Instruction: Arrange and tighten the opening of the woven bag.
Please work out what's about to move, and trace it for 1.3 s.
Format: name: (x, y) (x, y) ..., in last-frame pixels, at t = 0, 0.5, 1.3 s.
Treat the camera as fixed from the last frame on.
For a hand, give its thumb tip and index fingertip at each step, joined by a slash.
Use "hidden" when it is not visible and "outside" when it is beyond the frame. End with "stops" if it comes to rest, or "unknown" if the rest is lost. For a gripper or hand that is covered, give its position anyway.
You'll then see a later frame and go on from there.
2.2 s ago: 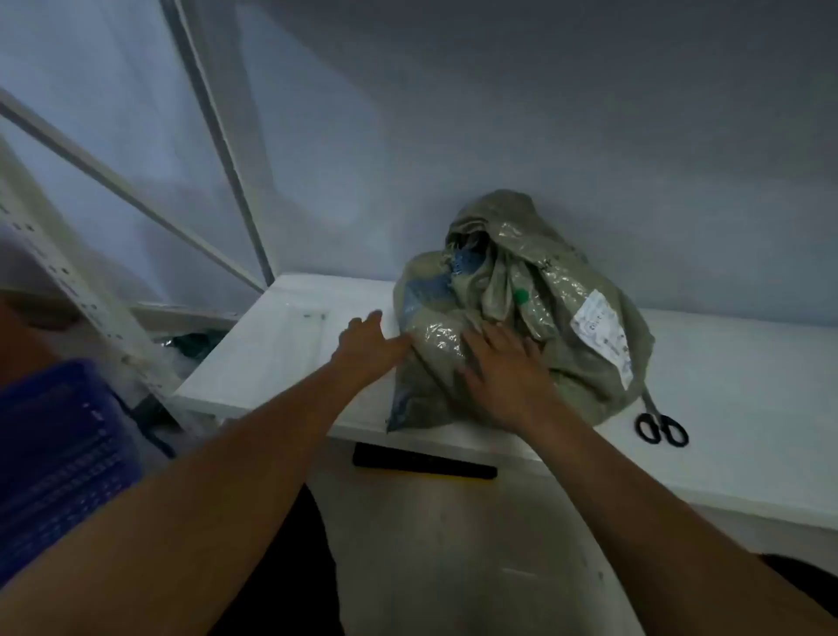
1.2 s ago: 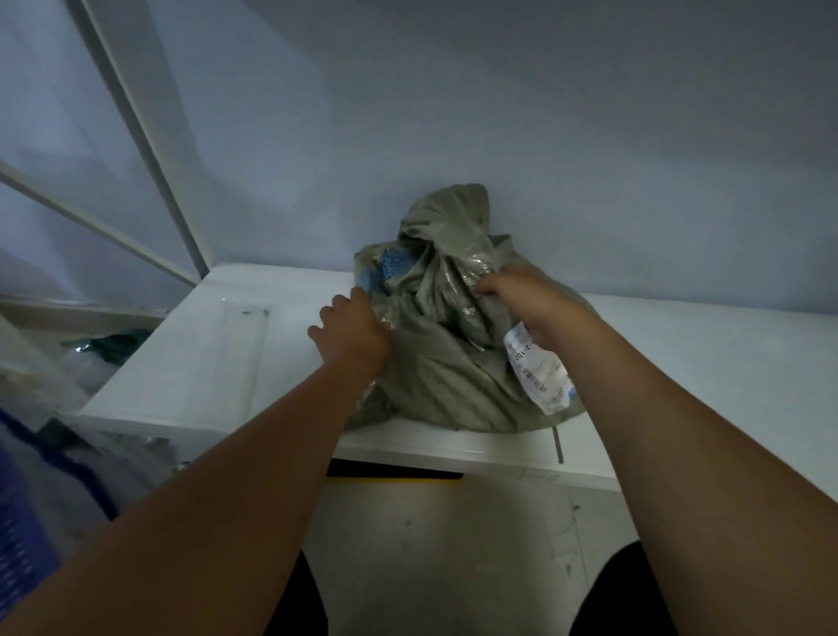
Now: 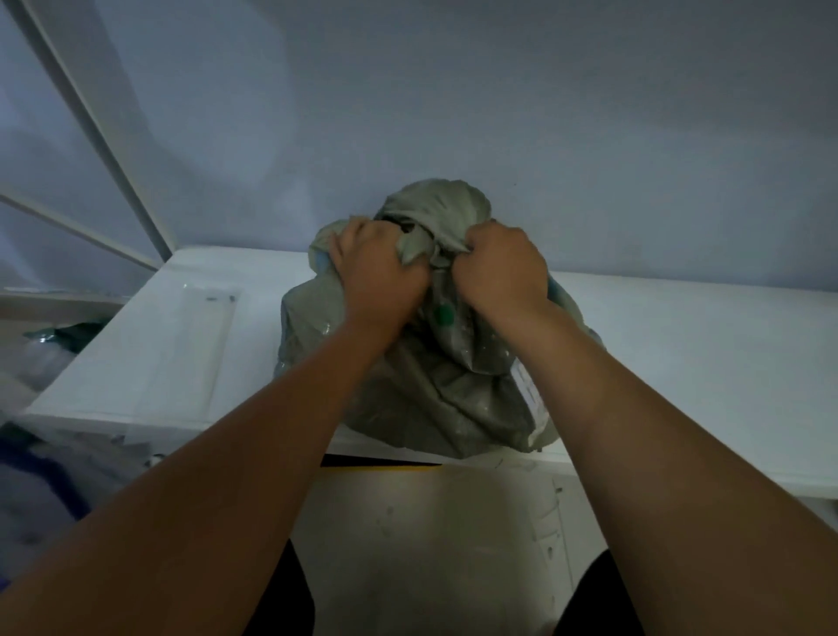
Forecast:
green woven bag: (435, 334) (439, 336) (427, 301)
left hand: (410, 251)/(407, 263) (430, 218)/(435, 251) (336, 184)/(330, 183)
right hand: (472, 250)/(474, 266) (495, 243)/(484, 233) (539, 208)/(521, 205)

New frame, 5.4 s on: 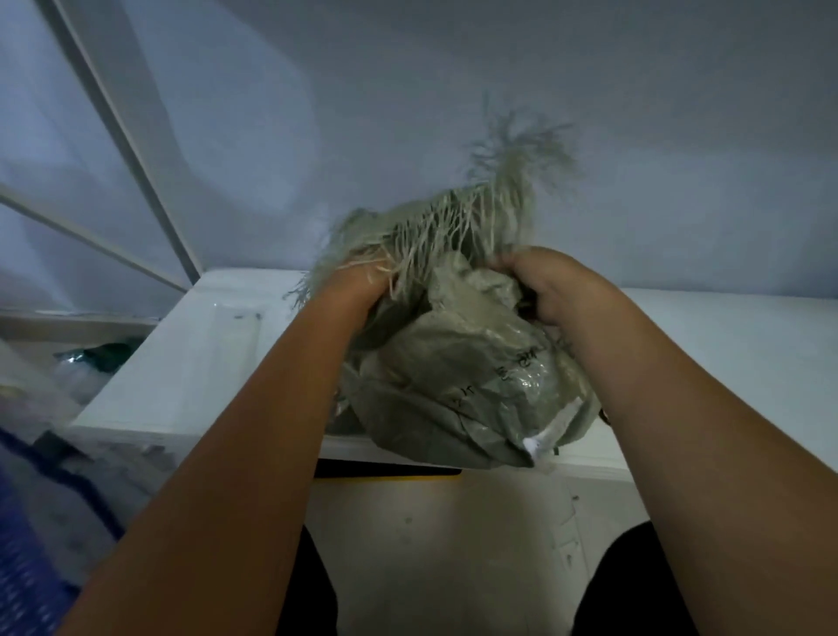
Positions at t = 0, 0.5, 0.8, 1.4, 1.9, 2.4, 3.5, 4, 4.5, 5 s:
left hand: (400, 254)/(389, 270) (242, 288)/(251, 311) (341, 258)/(347, 272) (402, 207)/(417, 213) (363, 201)/(312, 198) (411, 242)/(397, 269) (368, 240)/(382, 256) unknown
right hand: (475, 263)/(475, 272) (513, 246)/(519, 252) (472, 225)/(465, 237) (504, 236)/(486, 241) (555, 236)/(536, 231) (522, 242)/(510, 252) (564, 259)/(555, 247) unknown

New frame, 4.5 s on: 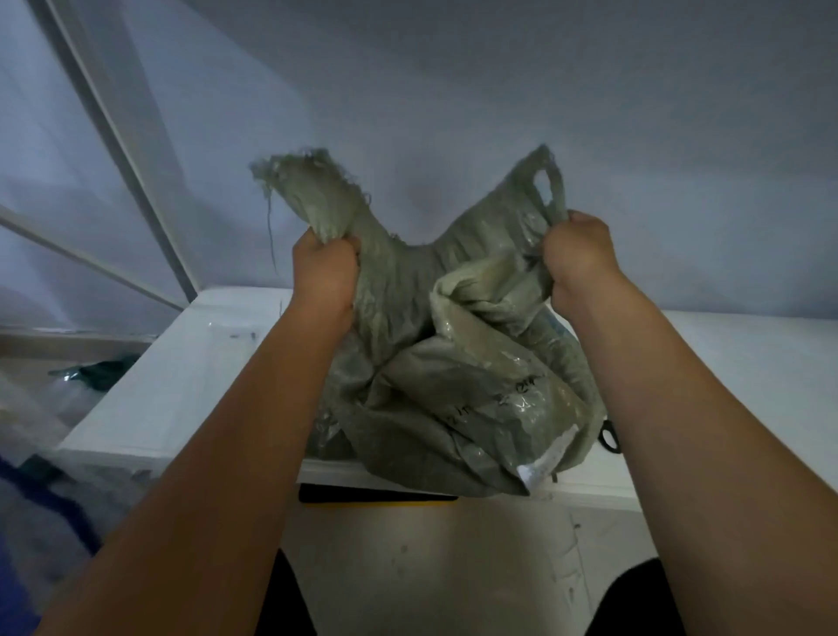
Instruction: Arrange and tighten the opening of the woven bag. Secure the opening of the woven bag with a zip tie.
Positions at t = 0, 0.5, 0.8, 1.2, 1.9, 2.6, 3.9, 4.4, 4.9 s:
green woven bag: (452, 354) (435, 353) (431, 356) (433, 350) (436, 367) stops
right hand: (549, 245)/(523, 218) (400, 183)/(388, 184) (388, 209)/(361, 206) (422, 196)/(392, 222) (424, 271)/(431, 258) (435, 273)/(439, 263) (423, 284)/(431, 274) (420, 285)/(424, 272) (420, 287)/(424, 271)

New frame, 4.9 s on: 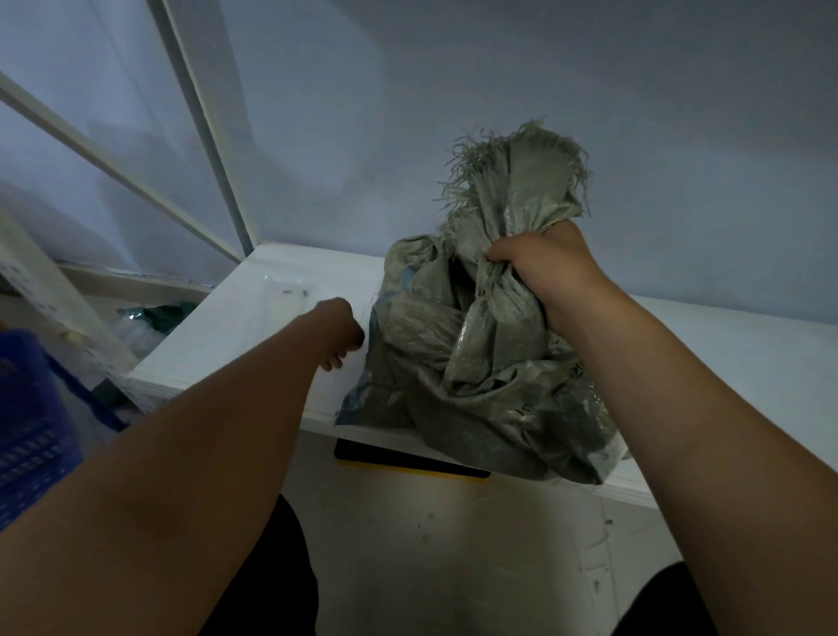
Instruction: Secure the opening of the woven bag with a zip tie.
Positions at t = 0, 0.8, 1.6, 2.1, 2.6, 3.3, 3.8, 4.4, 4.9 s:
green woven bag: (491, 341) (498, 328) (500, 331) (496, 330) (493, 334) (506, 340) (513, 344) (511, 359) (510, 348)
white zip tie: hidden hidden (442, 196) (469, 212) (485, 207) (511, 200) (546, 224) (529, 224) (500, 206)
left hand: (354, 347)/(344, 354) (365, 241)/(367, 247) (423, 199)/(434, 204) (448, 218)/(453, 231) (474, 231)/(475, 243) (524, 210)/(531, 233) (539, 234)/(539, 218) (547, 271)/(544, 238) (497, 238)/(515, 236)
right hand: (490, 254)/(494, 238) (543, 212)/(553, 189) (550, 210)/(562, 187) (523, 197)/(538, 167) (510, 204)/(512, 203) (540, 205)/(546, 195) (545, 222)/(548, 223) (525, 228)/(523, 234) (511, 214)/(511, 219)

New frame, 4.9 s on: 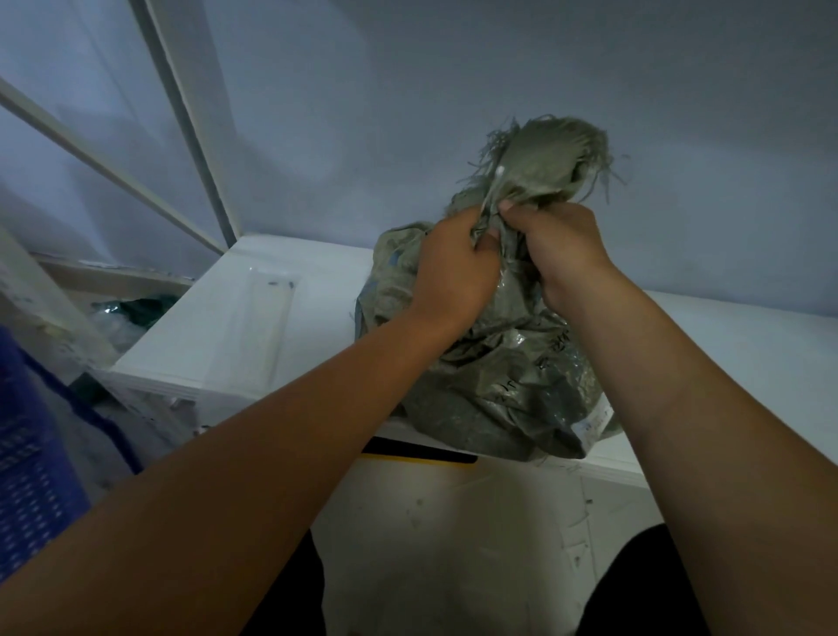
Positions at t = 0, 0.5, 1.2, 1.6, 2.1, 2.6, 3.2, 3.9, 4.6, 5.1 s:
white zip tie: (488, 197) (529, 222) (494, 203) (474, 194) (481, 185) (485, 206) (499, 187) (478, 176) (483, 182) (483, 186)
left hand: (485, 227)/(502, 226) (502, 225)/(514, 197) (486, 226)/(481, 187) (465, 216)/(465, 185) (471, 196)/(481, 231) (472, 194)/(469, 214) (472, 201)/(487, 192) (464, 191)/(476, 180) (467, 196)/(478, 179) (465, 200)/(483, 184)
right hand: (498, 205)/(498, 210) (519, 210)/(536, 222) (529, 236)/(502, 236) (517, 237)/(504, 239) (492, 210)/(495, 207) (490, 208)/(493, 204) (507, 179)/(507, 182) (484, 185)/(481, 180) (487, 194)/(475, 186) (487, 195)/(476, 185)

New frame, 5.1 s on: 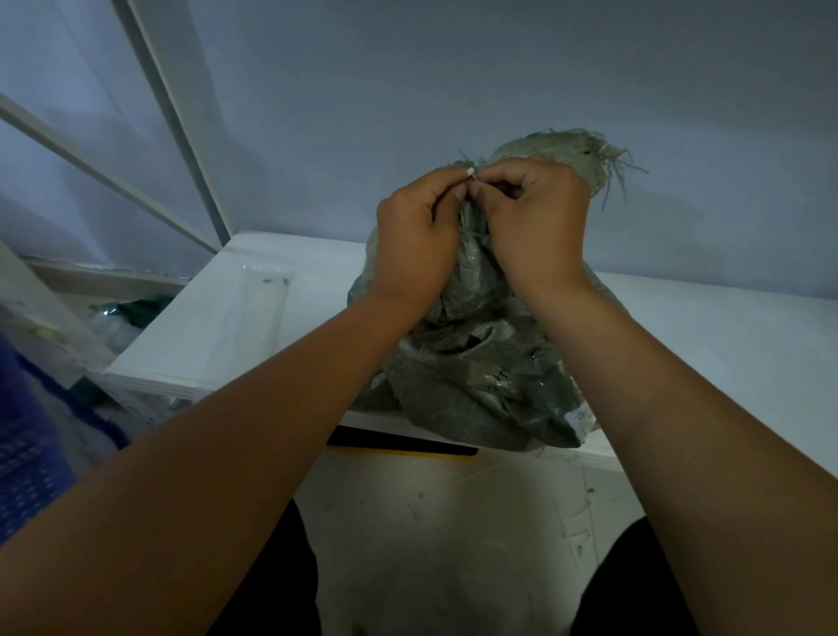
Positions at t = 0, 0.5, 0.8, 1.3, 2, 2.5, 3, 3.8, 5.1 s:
green woven bag: (478, 328) (479, 328) (474, 332) (470, 332) (470, 332) (475, 333) (464, 328) (454, 310) (459, 318)
white zip tie: (471, 173) (482, 182) (475, 193) (468, 200) (467, 216) (483, 208) (433, 222) (453, 185) hidden
left hand: (453, 188)/(472, 171) (460, 196)/(484, 174) (455, 208)/(478, 212) (458, 206)/(450, 233) (448, 187)/(440, 223) (434, 193)/(428, 243) (452, 203)/(464, 230) (438, 165)/(438, 191) (443, 174)/(433, 179)
right hand: (475, 182)/(463, 173) (482, 191)/(476, 191) (479, 198)/(477, 190) (473, 207)/(463, 201) (471, 209)/(471, 211) (495, 214)/(489, 217) (439, 231)/(444, 228) (455, 190)/(440, 188) (426, 243)/(442, 233)

